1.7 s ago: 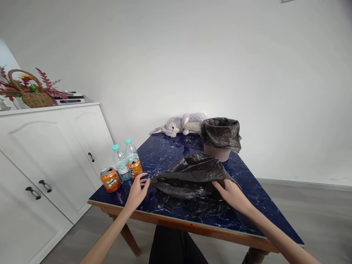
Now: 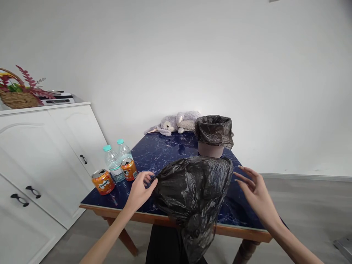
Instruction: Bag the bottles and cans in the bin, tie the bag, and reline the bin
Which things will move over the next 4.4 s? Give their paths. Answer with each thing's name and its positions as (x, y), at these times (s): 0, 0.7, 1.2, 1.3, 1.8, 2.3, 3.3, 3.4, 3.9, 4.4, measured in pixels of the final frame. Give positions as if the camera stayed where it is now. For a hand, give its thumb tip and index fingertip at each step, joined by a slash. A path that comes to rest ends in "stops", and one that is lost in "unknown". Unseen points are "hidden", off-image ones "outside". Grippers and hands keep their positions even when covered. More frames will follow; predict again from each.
spare black trash bag: (193, 194) (185, 193) (186, 190) (186, 188) (194, 177) (180, 183) (190, 183) stops
left hand: (157, 178)/(154, 176) (161, 193)/(164, 180) (160, 211)/(163, 196) (158, 200)/(159, 200) (166, 185)/(171, 173) (152, 192)/(152, 181) (183, 190)/(189, 179) (184, 189)/(190, 177) (179, 194)/(182, 181) (179, 183)/(177, 185)
right hand: (238, 178)/(243, 165) (199, 206)/(195, 187) (220, 207)/(202, 199) (218, 184)/(208, 180) (177, 180)/(175, 167) (187, 180)/(188, 171) (197, 176)/(203, 163) (189, 184)/(191, 169) (190, 201)/(192, 185) (202, 179)/(200, 174)

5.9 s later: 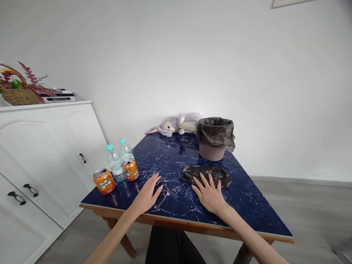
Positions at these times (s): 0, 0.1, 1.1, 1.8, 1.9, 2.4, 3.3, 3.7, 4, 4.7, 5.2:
spare black trash bag: (205, 175) (216, 173) (222, 173) stops
mauve plastic bin: (213, 147) (213, 147) (213, 147) (213, 147) (213, 147) (213, 147) (213, 147) (213, 147) (213, 147) (202, 145) (181, 165)
translucent black bin liner: (216, 132) (216, 132) (216, 132) (216, 132) (216, 132) (216, 132) (216, 132) (216, 132) (216, 132) (203, 132) (180, 148)
left hand: (162, 188)/(163, 176) (162, 188)/(163, 177) (162, 200)/(165, 185) stops
right hand: (194, 188)/(194, 177) (207, 183)/(205, 174) (208, 205)/(202, 192) (209, 204)/(203, 192) (209, 204)/(203, 192) (210, 203)/(204, 192) (209, 203)/(203, 192) (208, 203)/(203, 193) (218, 166)/(214, 155) (203, 132)/(204, 128) (192, 149)/(189, 144)

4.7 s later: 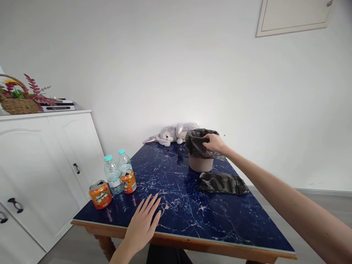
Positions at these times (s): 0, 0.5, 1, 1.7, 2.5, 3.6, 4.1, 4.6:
mauve plastic bin: (201, 156) (181, 177) (184, 187) stops
translucent black bin liner: (201, 143) (180, 159) (185, 168) stops
clear bottle with teal cap: (125, 164) (125, 164) (125, 164) (125, 164) (134, 144) (174, 161) stops
clear bottle with teal cap: (113, 175) (113, 175) (113, 175) (113, 175) (113, 175) (113, 175) (110, 160) (178, 146)
left hand: (159, 216)/(162, 198) (159, 216)/(162, 199) (160, 217)/(162, 200) (106, 190)/(107, 203) (129, 136)/(126, 130) (122, 154)/(120, 149) (107, 149)/(104, 144) (175, 138)/(175, 128)
right hand: (202, 143)/(202, 140) (192, 161)/(189, 156) (222, 190)/(221, 195) (220, 211)/(219, 216) stops

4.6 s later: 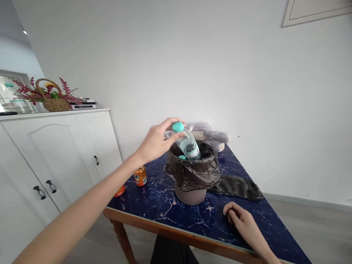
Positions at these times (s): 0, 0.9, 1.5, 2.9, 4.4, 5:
translucent black bin liner: (193, 167) (193, 167) (193, 167) (193, 167) (191, 145) (192, 139)
slim orange soda can: (140, 177) (141, 176) (186, 144) hidden hidden hidden
orange Fanta can: (119, 191) (119, 191) (119, 191) (185, 145) hidden hidden
left hand: (184, 134)/(185, 125) (148, 172)/(144, 162) (185, 146)/(185, 128) (187, 144)/(180, 131) (172, 131)/(169, 130) (171, 118)/(168, 117)

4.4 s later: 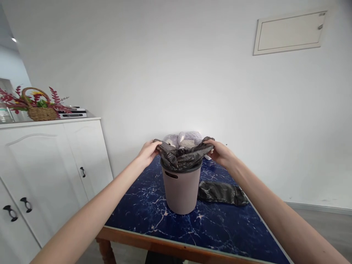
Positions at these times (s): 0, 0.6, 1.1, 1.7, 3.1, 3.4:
translucent black bin liner: (182, 155) (183, 150) (182, 148) (183, 140) (221, 190) (205, 179)
left hand: (164, 143)/(161, 142) (164, 131)/(161, 130) (166, 124)/(162, 125) (162, 107)/(157, 108) (189, 165)/(185, 162) (175, 158)/(172, 156)

